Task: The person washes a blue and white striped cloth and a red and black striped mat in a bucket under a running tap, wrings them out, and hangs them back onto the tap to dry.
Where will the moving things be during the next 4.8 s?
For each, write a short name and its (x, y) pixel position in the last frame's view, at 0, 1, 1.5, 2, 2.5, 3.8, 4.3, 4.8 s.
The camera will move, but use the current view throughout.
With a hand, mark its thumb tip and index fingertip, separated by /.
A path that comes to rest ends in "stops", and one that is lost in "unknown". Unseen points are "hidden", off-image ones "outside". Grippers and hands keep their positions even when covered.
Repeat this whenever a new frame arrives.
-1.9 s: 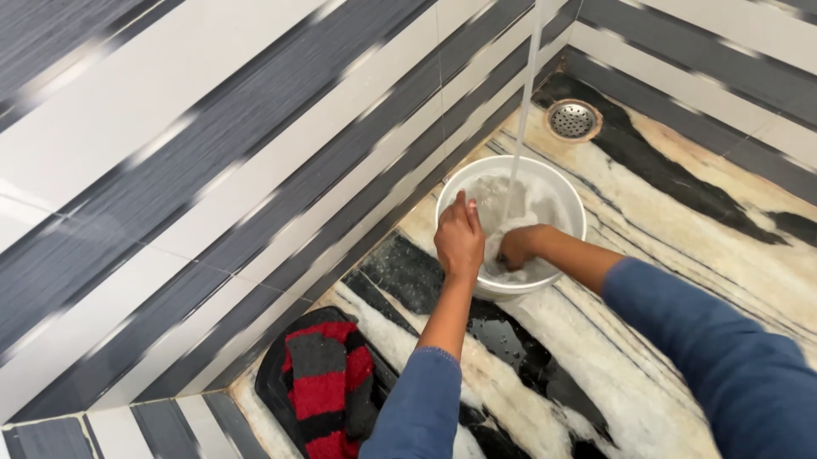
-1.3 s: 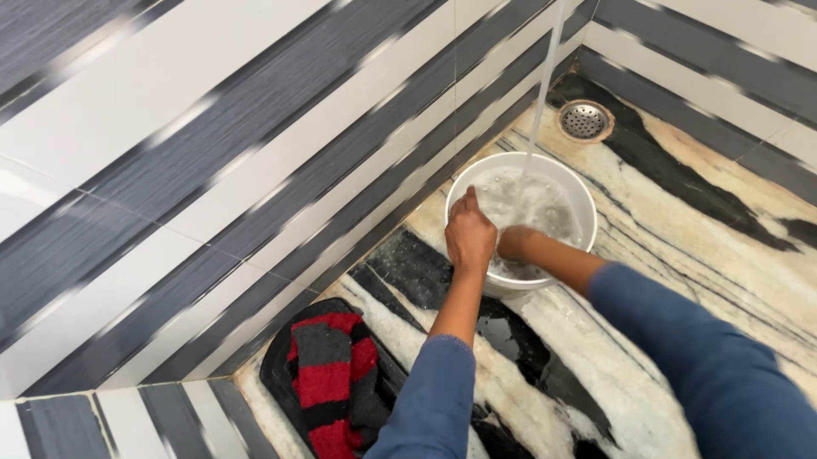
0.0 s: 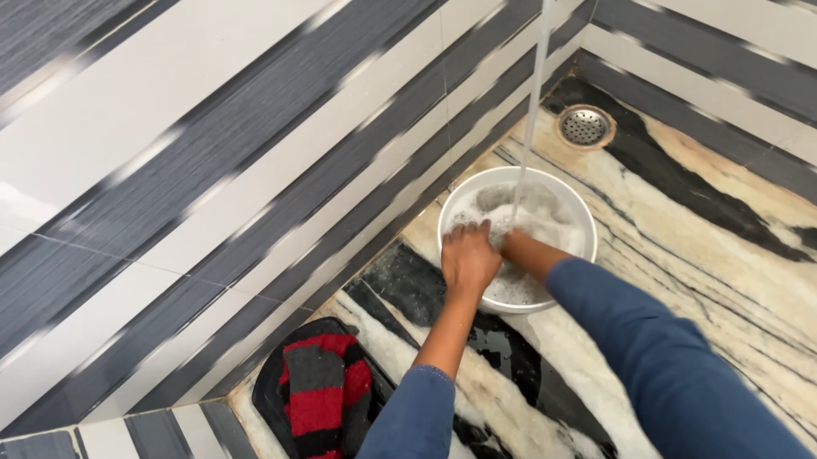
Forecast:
blue and white striped cloth: hidden (515, 246) (532, 264) (548, 280) (555, 242) hidden hidden hidden
left hand: (494, 244)/(486, 225) (484, 226)/(482, 207) (483, 248)/(482, 233) (491, 257)/(491, 233) (557, 307)/(501, 215) unknown
right hand: (488, 269)/(476, 247) (539, 270)/(509, 251) (507, 269)/(505, 268) (512, 297)/(514, 297) (605, 257)/(574, 233) unknown

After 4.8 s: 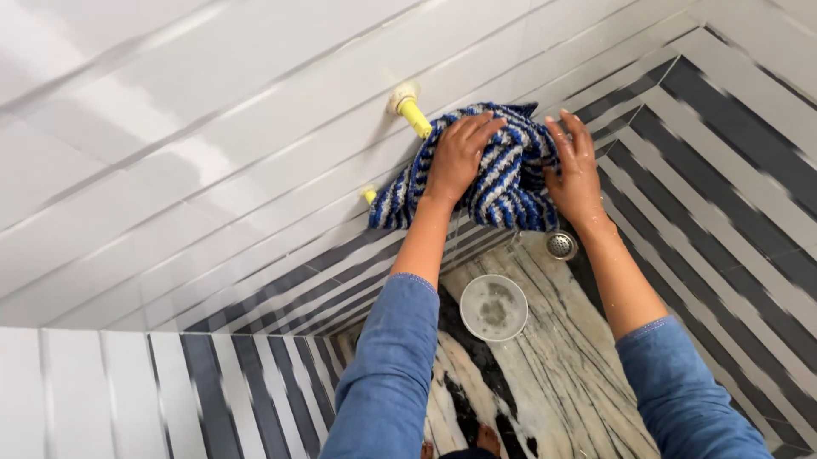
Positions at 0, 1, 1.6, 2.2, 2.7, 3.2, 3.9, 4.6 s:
blue and white striped cloth: (498, 168) (504, 142) (489, 122) (484, 135) (482, 126) (484, 137) (482, 161) (482, 161)
left hand: (479, 140)/(501, 117) (447, 164)/(476, 140) (464, 143)/(491, 120) (475, 144)/(500, 112) (475, 136)/(498, 110) (487, 143)/(516, 115) (472, 206)/(484, 176) (404, 330)/(397, 312)
right hand: (549, 173)/(546, 120) (571, 115)/(579, 111) (541, 85)/(560, 80) (546, 113)/(545, 129) (524, 126)/(531, 115) (515, 133)/(518, 134) (541, 171)/(544, 160) (442, 306)/(439, 301)

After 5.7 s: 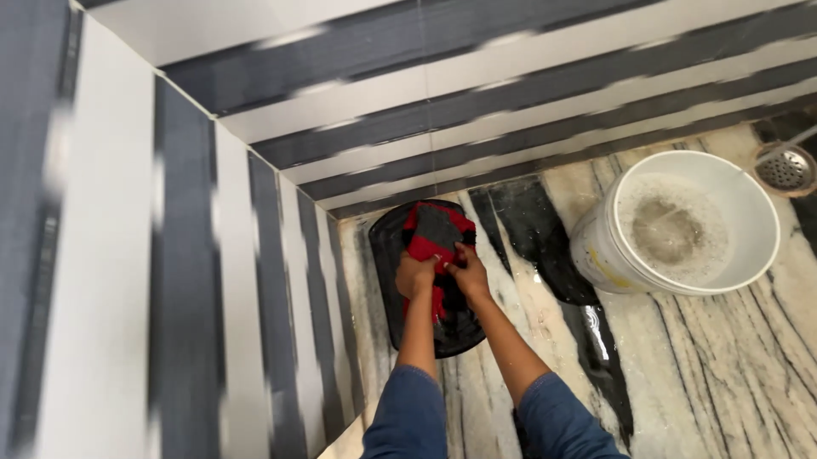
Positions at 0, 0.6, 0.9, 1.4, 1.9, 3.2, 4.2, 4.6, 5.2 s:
red and black striped mat: (437, 249) (765, 135) (725, 178) (677, 202) (694, 202) (662, 272) (662, 257) (662, 251) outside
left hand: (441, 255)/(410, 254) (707, 166)/(665, 131) (683, 222)/(686, 193) (615, 248)/(604, 241) (618, 213)/(628, 186) (635, 225)/(638, 193) (619, 229)/(630, 198) (620, 222)/(634, 193) (628, 213)/(640, 191)
right hand: (446, 265)/(457, 245) (742, 191)/(781, 151) (678, 239)/(686, 219) (661, 256)/(666, 249) (623, 281)/(626, 253) (655, 254)/(648, 245) (618, 266)/(601, 245) (678, 235)/(657, 221) outside

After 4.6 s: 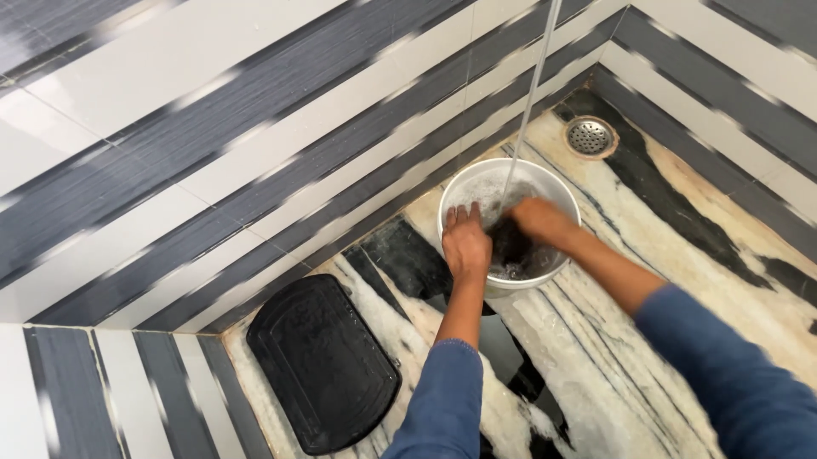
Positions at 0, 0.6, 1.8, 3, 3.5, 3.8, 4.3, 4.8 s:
red and black striped mat: (511, 240) (557, 164) (538, 237) hidden (535, 206) (534, 209) (534, 212) (519, 233)
left hand: (473, 230)/(473, 203) (473, 222)/(474, 201) (487, 223)/(483, 197) (479, 225)/(477, 205) (477, 222)/(473, 194) (479, 216)/(467, 183) (481, 205)/(465, 184) (483, 209)/(468, 195)
right hand: (521, 221)/(504, 215) (645, 100)/(606, 81) (560, 204)/(538, 202) (516, 265)/(504, 261) (594, 157)/(574, 148) unknown

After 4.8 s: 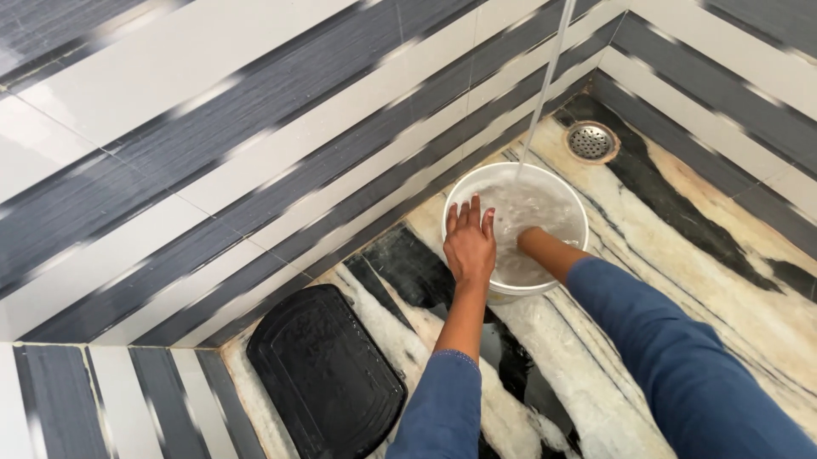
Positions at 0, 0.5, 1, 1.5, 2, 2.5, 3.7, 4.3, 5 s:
red and black striped mat: (523, 236) (547, 207) (592, 154) (548, 220) (524, 257) (585, 226) (609, 22) outside outside
left hand: (491, 211)/(475, 197) (487, 199)/(477, 185) (476, 201)/(471, 187) (482, 229)/(471, 218) (503, 261)/(491, 236) (586, 289)/(530, 190) outside outside outside
right hand: (511, 248)/(492, 247) (598, 172)/(570, 164) (696, 80)/(647, 83) (514, 282)/(512, 278) (510, 289)/(511, 286) (632, 194)/(622, 203) outside outside outside

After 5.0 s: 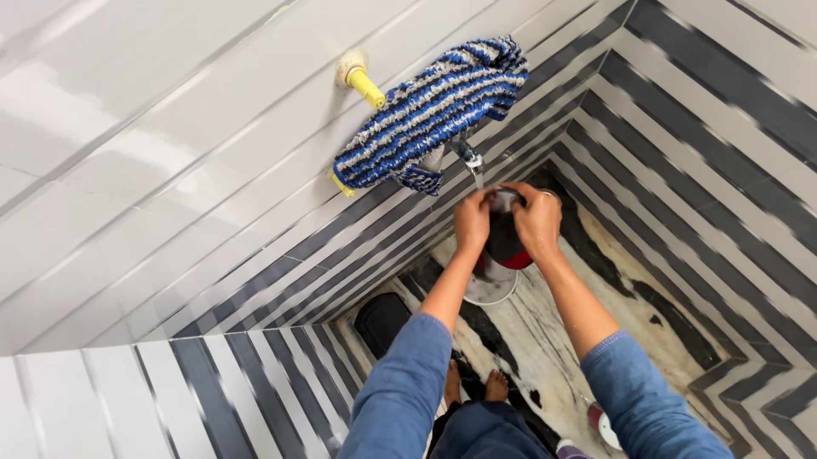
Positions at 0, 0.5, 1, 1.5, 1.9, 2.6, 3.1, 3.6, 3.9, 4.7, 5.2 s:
blue and white striped cloth: (431, 115) (431, 115) (448, 122) (438, 126) stops
red and black striped mat: (507, 240) (479, 252) (474, 236) (477, 244) (493, 258) (564, 233) (583, 222) (552, 242) (565, 234) (574, 222) (539, 238)
left hand: (494, 200)/(495, 190) (505, 211)/(500, 186) (475, 188)/(465, 140) (488, 207)/(477, 174) (508, 214)/(504, 196) (532, 228)/(527, 203) (550, 175)/(545, 174) (592, 192)/(580, 181) (603, 169)/(582, 170) (500, 218)/(481, 228) (531, 225)/(532, 182)
right hand: (517, 204)/(510, 185) (515, 192)/(512, 167) (498, 108)/(498, 95) (487, 136)/(485, 132) (499, 199)/(489, 163) (607, 181)/(592, 172) (656, 172)/(661, 162) (581, 225)/(632, 189) (544, 238)/(610, 214) (611, 200)/(599, 183) (588, 218)/(570, 217)

